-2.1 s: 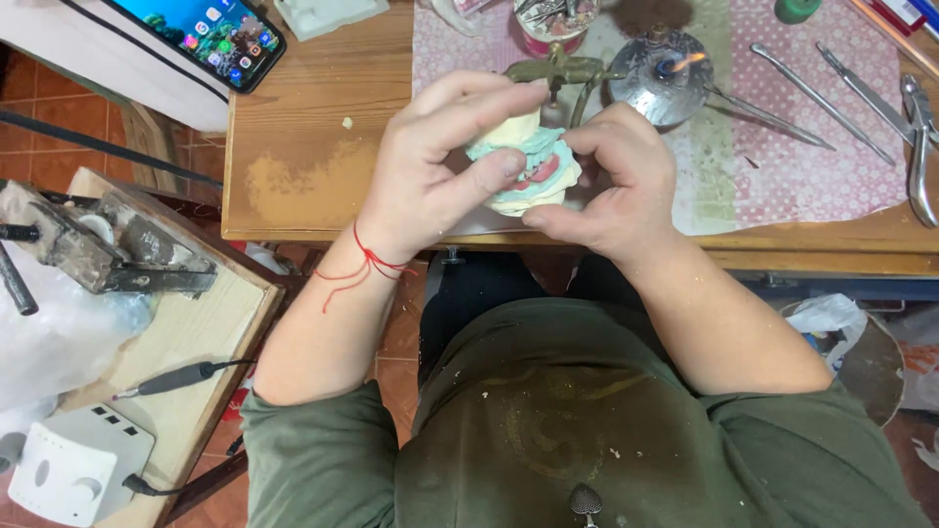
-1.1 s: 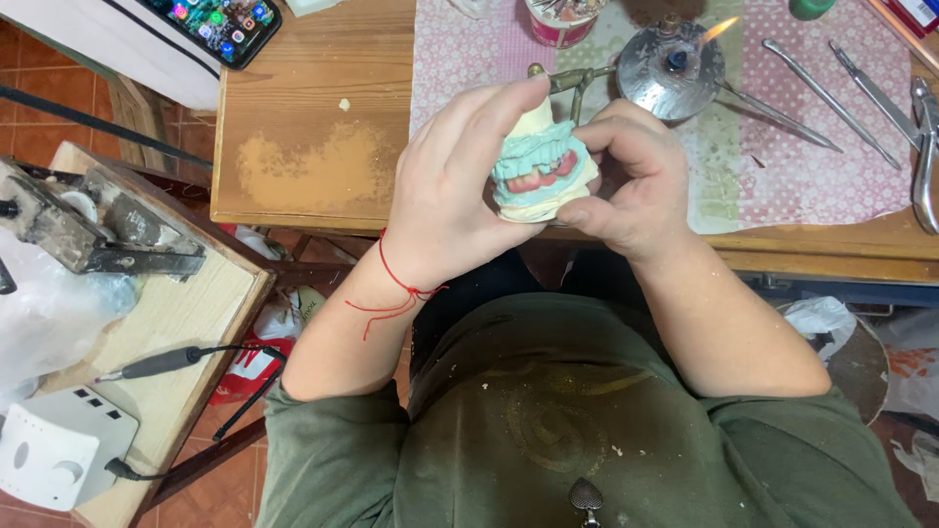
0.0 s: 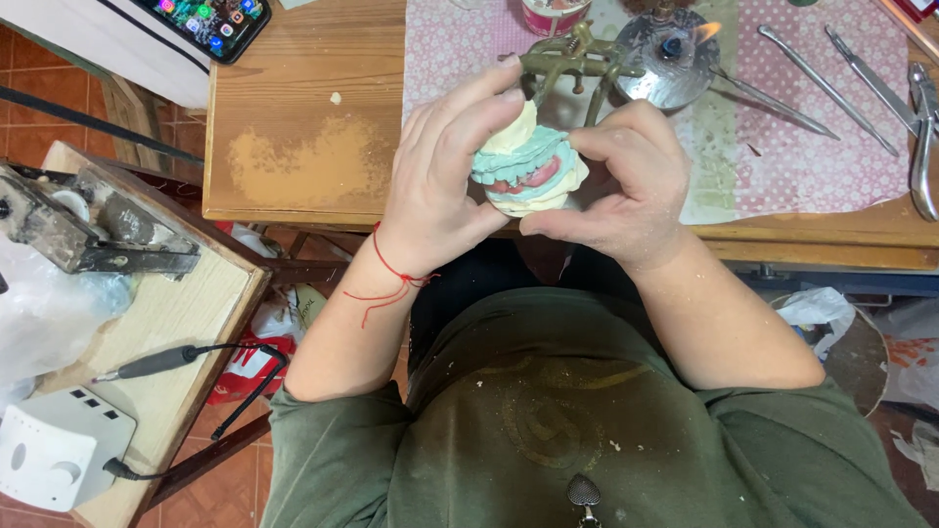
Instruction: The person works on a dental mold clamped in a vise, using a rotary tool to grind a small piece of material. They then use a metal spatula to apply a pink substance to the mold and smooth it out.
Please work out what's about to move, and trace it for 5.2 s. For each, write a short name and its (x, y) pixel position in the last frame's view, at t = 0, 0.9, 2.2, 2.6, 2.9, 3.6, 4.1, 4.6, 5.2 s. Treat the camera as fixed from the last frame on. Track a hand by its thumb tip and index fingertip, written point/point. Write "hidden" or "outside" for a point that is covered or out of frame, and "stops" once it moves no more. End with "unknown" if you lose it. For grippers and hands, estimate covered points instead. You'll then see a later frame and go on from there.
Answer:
dental plaster casts in a metal articulator: (537, 141) (486, 115) (452, 110) stops
left hand: (545, 179)/(515, 104) (493, 19)/(435, 68) (489, 172)/(479, 170) (488, 173)/(477, 174) (489, 169)/(478, 174) (486, 175)/(480, 173) (485, 173)/(478, 174) (487, 176)/(471, 179) (488, 179)/(471, 179)
right hand: (528, 230)/(568, 143) (499, 193)/(526, 130) (508, 158)/(493, 155) (514, 159)/(493, 153) (516, 153)/(495, 152) (514, 156)/(503, 154) (509, 156)/(497, 153) stops

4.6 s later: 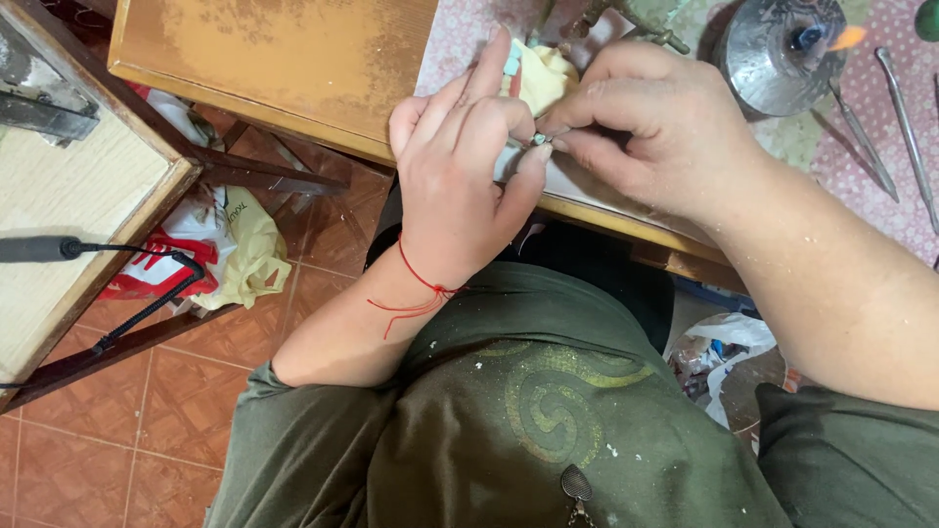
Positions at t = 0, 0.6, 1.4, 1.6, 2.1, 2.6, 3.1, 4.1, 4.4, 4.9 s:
small ivory artificial tooth: hidden hidden outside (393, 2) (546, 202) (602, 262) (601, 261) (599, 260) (588, 257) (580, 266)
left hand: (534, 146)/(517, 146) (533, 149)/(516, 145) outside outside (548, 214)/(541, 193) (593, 270)/(607, 263) (602, 287)/(619, 285) (597, 268)/(609, 264) (587, 269)/(593, 258) (585, 275)/(585, 261)
right hand: (554, 131)/(548, 123) (557, 131)/(548, 125) (656, 100)/(656, 64) (667, 113)/(656, 105) (575, 224)/(557, 203) (609, 269)/(602, 270) (613, 287)/(605, 286) (610, 261)/(597, 263) (613, 265)/(604, 273) (598, 266)/(582, 270)

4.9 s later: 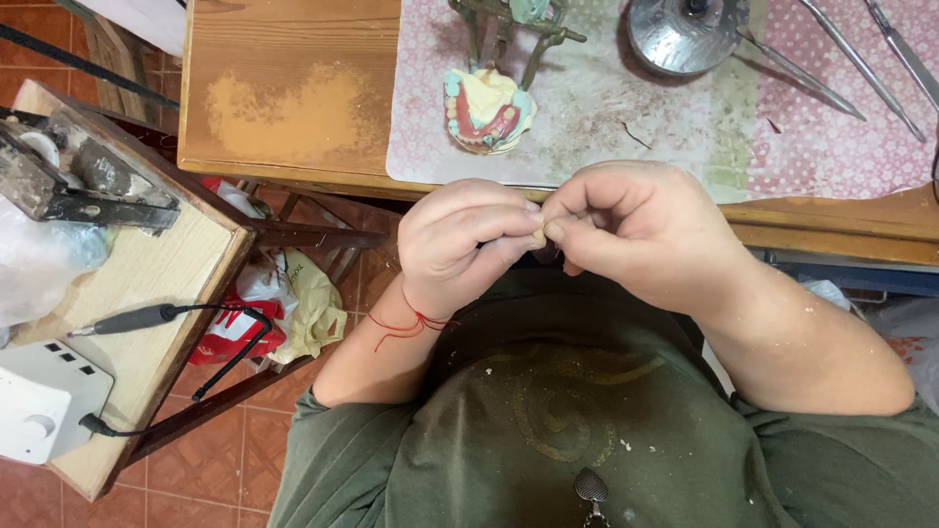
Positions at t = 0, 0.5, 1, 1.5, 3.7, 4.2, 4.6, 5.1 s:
small ivory artificial tooth: (540, 232) (543, 229) (545, 223) (544, 222) (502, 204) hidden hidden hidden
left hand: (537, 235)/(535, 223) (538, 232)/(540, 222) (535, 226)/(542, 215) (537, 221)/(539, 214) (503, 209)/(501, 197) (580, 295)/(590, 292) (562, 394)/(571, 381) (436, 377)/(438, 357)
right hand: (555, 229)/(543, 235) (566, 228)/(557, 231) (565, 218)/(548, 224) (556, 221)/(542, 221) outside (590, 280)/(582, 287) (564, 350)/(573, 362) (581, 309)/(590, 325)

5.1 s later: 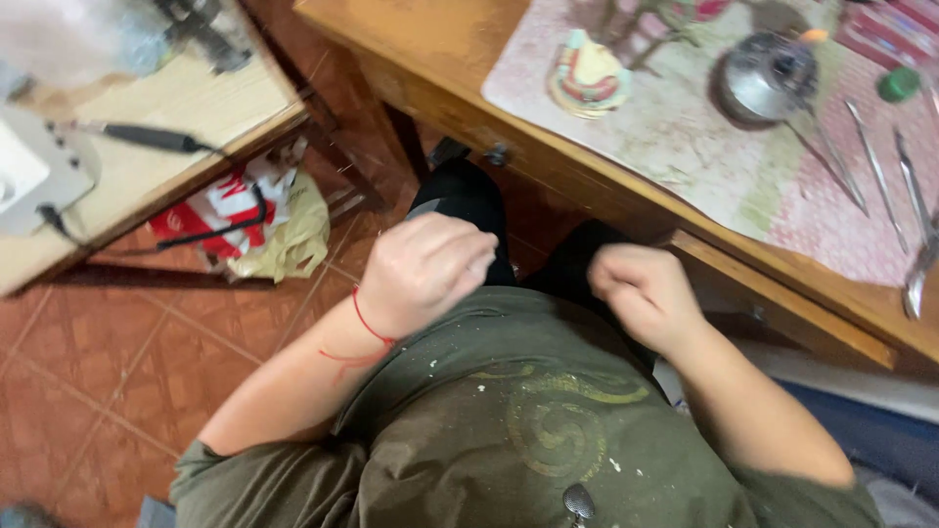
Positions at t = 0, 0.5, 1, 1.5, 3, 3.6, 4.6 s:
black rotary handpiece with pink bur: (144, 135) (144, 135) (129, 126) (199, 132) (250, 213) (245, 206) (269, 230)
left hand: (484, 254)/(491, 240) (147, 200)/(140, 211) (99, 174)/(112, 174) (83, 167)/(98, 158) (180, 217)/(169, 208) (143, 235)/(132, 224) (147, 239)/(142, 229)

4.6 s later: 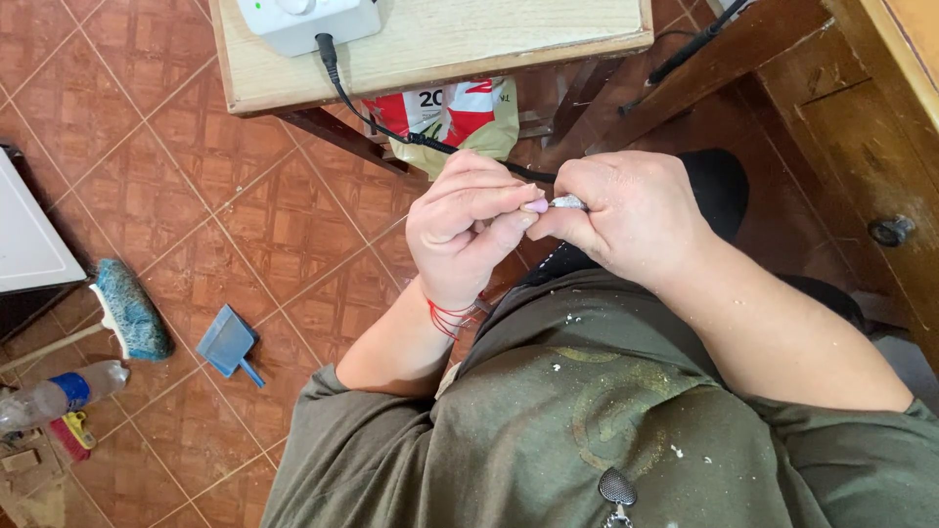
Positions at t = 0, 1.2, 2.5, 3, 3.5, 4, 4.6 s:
small ivory artificial tooth: (525, 208) (531, 196) (534, 194) stops
right hand: (532, 215)/(572, 203) (539, 204)/(580, 193) (537, 200)/(573, 197) stops

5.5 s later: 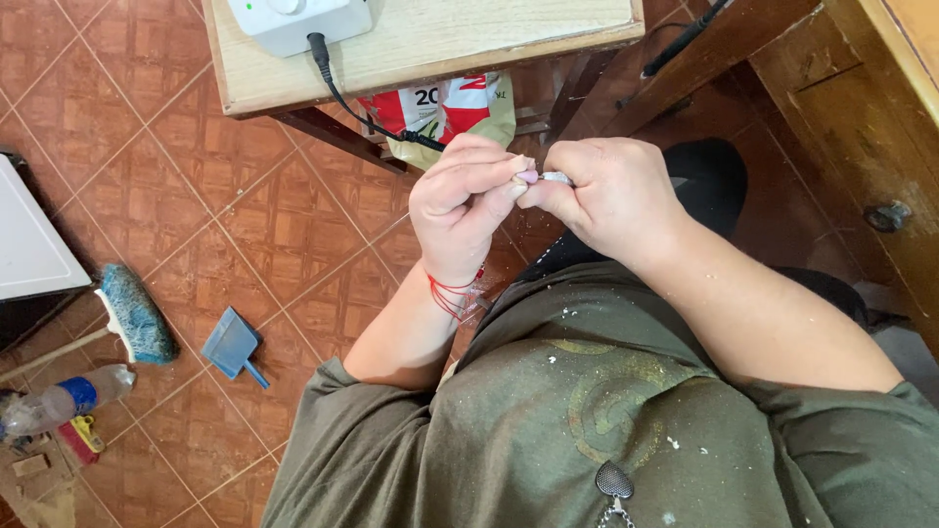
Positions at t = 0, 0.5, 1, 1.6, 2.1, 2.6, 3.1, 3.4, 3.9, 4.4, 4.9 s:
black rotary handpiece with pink bur: (566, 179) (603, 153) (606, 155) (592, 175) (574, 179) stops
right hand: (524, 180)/(557, 188) (548, 152)/(555, 166) (547, 158)/(554, 161) (543, 168)/(555, 178) (527, 179)/(560, 185) (529, 183)/(559, 192) (536, 179)/(573, 180) (540, 177)/(576, 180) (538, 183)/(574, 181) (542, 178)/(576, 178) (538, 172)/(567, 183)

